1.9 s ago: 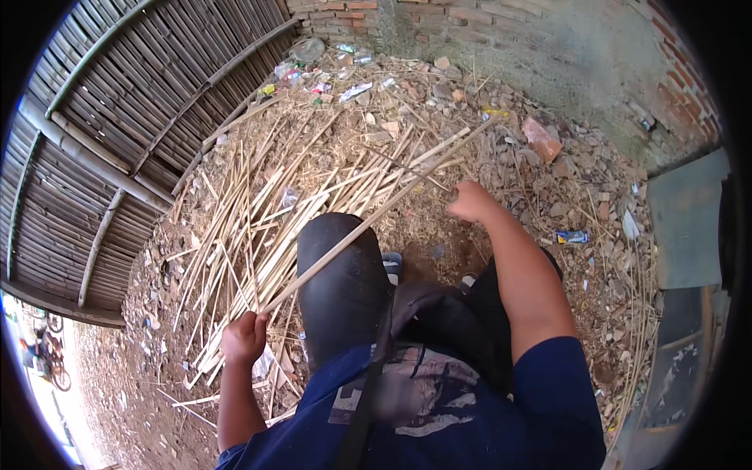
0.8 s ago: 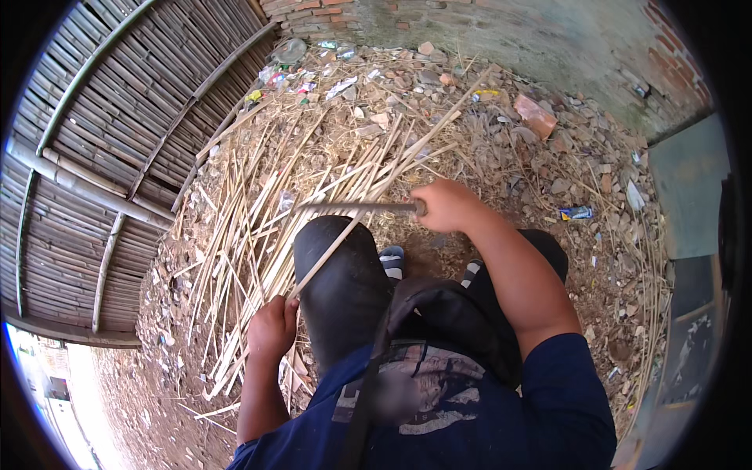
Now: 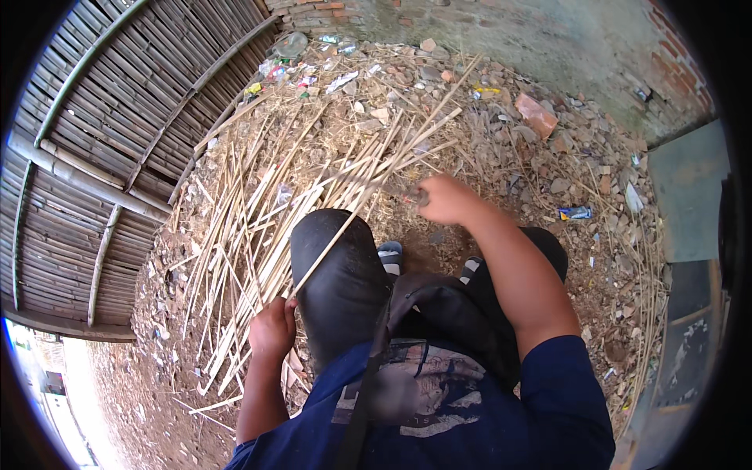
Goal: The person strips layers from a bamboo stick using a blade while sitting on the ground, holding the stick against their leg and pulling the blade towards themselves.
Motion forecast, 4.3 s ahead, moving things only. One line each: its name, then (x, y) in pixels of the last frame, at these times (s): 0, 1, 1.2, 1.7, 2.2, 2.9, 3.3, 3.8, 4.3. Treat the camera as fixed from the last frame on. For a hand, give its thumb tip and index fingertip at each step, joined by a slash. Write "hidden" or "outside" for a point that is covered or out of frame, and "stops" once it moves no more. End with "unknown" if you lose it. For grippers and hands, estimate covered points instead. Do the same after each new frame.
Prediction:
machete with wooden handle: (376, 184) (391, 181) (408, 154) (387, 182) (355, 220) (400, 153) (409, 165) (384, 171) (361, 195)
right hand: (418, 209)/(422, 203) (434, 198)/(432, 189) (441, 193)/(443, 184) (425, 212)/(424, 198) (421, 218)/(414, 202) (434, 194)/(435, 188) (445, 196)/(446, 189) (431, 213)/(430, 202) (420, 218)/(417, 210)

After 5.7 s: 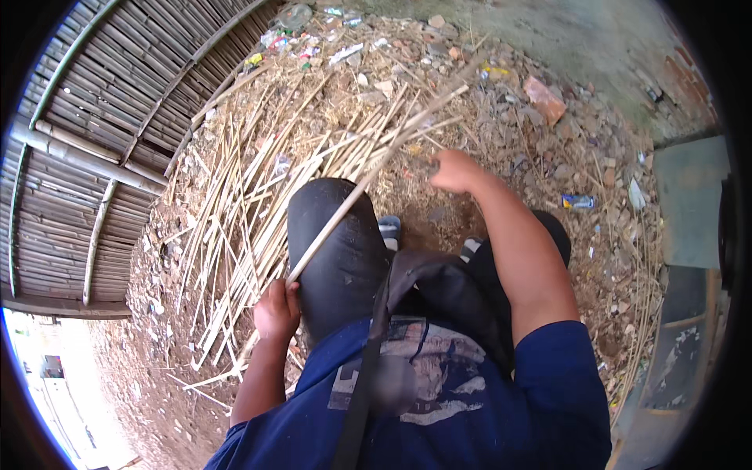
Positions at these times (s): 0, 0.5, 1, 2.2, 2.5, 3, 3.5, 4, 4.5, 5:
machete with wooden handle: (405, 143) (378, 159) (375, 150) (370, 169) (422, 116) (460, 81) (441, 78) (384, 160) (380, 163) (382, 151)
left hand: (290, 284)/(281, 290) (289, 285)/(280, 292) (287, 286)/(277, 295) (282, 285)/(274, 297) (280, 285)/(273, 299) (280, 285)/(272, 284) (295, 281)/(287, 288) (300, 277)/(291, 286) stops
right hand: (431, 179)/(430, 172) (430, 188)/(424, 179) (423, 182)/(425, 178) (424, 184)/(421, 173) (436, 154)/(441, 146) (434, 129)/(434, 131) (424, 140)/(425, 144) (423, 183)/(428, 171) (422, 201)/(428, 192) (419, 188)/(425, 176)

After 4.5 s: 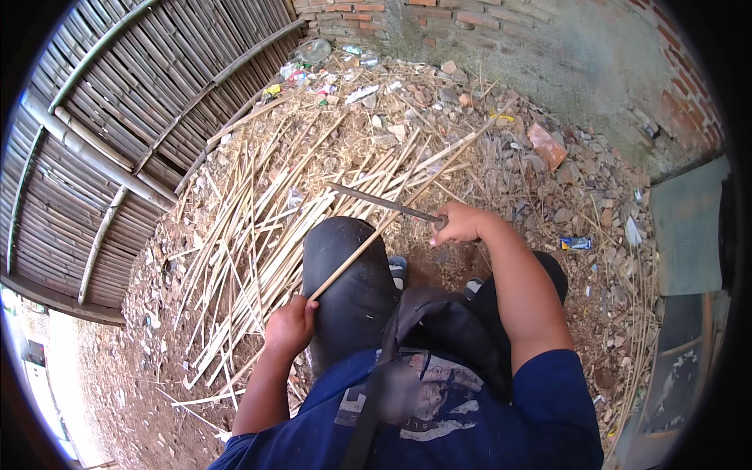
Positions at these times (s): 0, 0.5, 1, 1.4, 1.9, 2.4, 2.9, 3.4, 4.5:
long thin bamboo strip: (377, 233) (373, 228) (362, 226) (358, 226) (360, 229) (368, 231) (373, 231) (360, 246) (360, 227)
machete with wooden handle: (395, 206) (397, 194) (368, 214) (370, 210) (357, 240) (350, 253) (392, 214) (370, 235) (392, 187)
left hand: (314, 303)/(303, 311) (312, 304)/(302, 312) (307, 308)/(298, 316) (305, 309)/(297, 315) (308, 307)/(297, 314) (310, 308)/(300, 315) (304, 308)/(294, 315) (302, 314)/(292, 325) (290, 317)/(283, 327)
right hand: (432, 242)/(437, 234) (430, 231)/(435, 219) (416, 248)/(418, 231) (417, 247)/(414, 228) (416, 243)/(415, 235) (416, 239)/(417, 231) (438, 229)/(437, 222) (430, 235)/(430, 225) (432, 223)/(433, 216)

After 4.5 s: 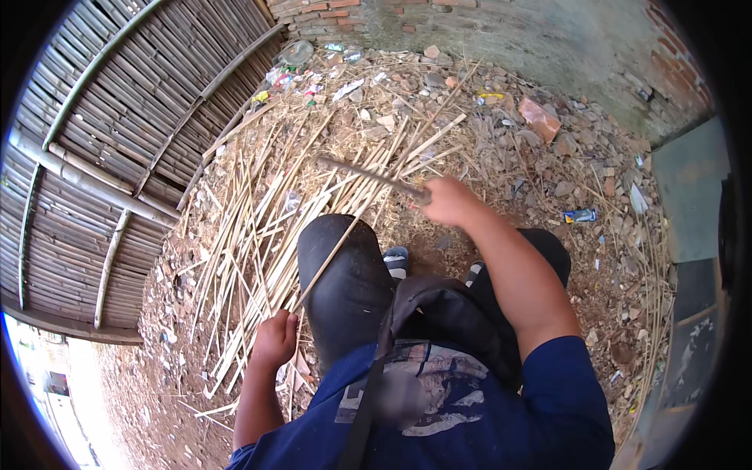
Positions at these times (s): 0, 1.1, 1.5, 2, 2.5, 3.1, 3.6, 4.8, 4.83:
long thin bamboo strip: (355, 221) (356, 222) (357, 225) (369, 225) (379, 225) (373, 226) (374, 230) (357, 220) (358, 223)
machete with wooden handle: (382, 179) (413, 161) (370, 207) (464, 109) (460, 106) (364, 222) (369, 221) (380, 186) (371, 204)
left hand: (294, 316)/(288, 326) (289, 325)/(283, 334) (286, 324)/(279, 334) (289, 330)/(279, 338) (312, 318)/(302, 315) (315, 312)/(307, 320) (313, 306)/(305, 314) (305, 313)/(300, 321) (306, 314)/(300, 321)
right hand: (425, 210)/(427, 203) (445, 195)/(446, 191) (438, 201)/(436, 196) (444, 160)/(443, 160) (439, 160)/(433, 159) (417, 226)/(422, 211) (426, 230)/(425, 211) (422, 219)/(422, 203) (420, 223)/(418, 207)

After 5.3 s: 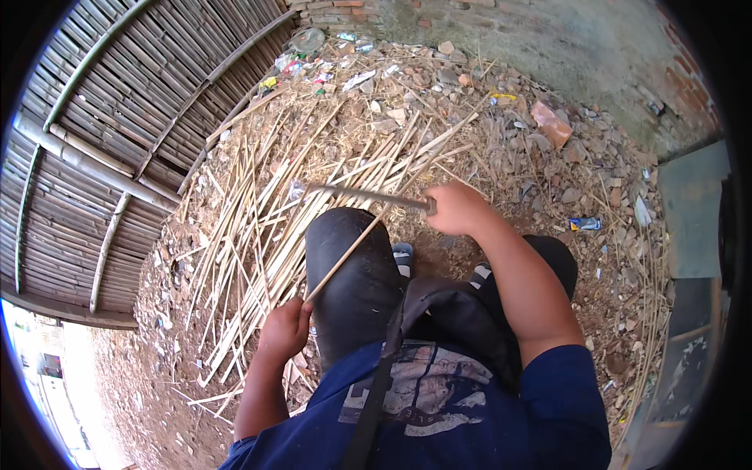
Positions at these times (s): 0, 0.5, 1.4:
machete with wooden handle: (378, 196) (415, 181) (431, 138)
right hand: (433, 214)/(434, 199) (444, 216)/(448, 201) (461, 182)/(473, 161)

